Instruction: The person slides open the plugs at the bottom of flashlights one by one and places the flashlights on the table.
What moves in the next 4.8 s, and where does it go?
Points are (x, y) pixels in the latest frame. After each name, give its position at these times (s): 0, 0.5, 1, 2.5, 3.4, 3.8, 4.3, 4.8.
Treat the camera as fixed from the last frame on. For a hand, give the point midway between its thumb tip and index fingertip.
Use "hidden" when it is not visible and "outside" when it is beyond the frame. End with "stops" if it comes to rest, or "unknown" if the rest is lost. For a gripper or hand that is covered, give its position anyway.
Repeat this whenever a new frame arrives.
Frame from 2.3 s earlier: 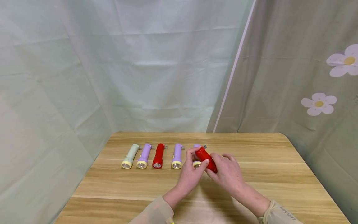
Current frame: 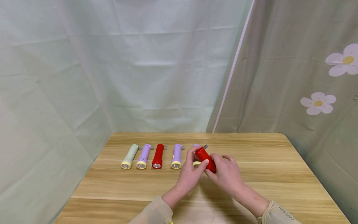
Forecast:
red flashlight: (208, 161) (208, 160) (209, 161) (220, 153) (219, 156) stops
left hand: (199, 154) (199, 154) (201, 155) (191, 170) (193, 181) (193, 182) (193, 180) (191, 179)
right hand: (202, 165) (203, 164) (205, 167) (214, 155) stops

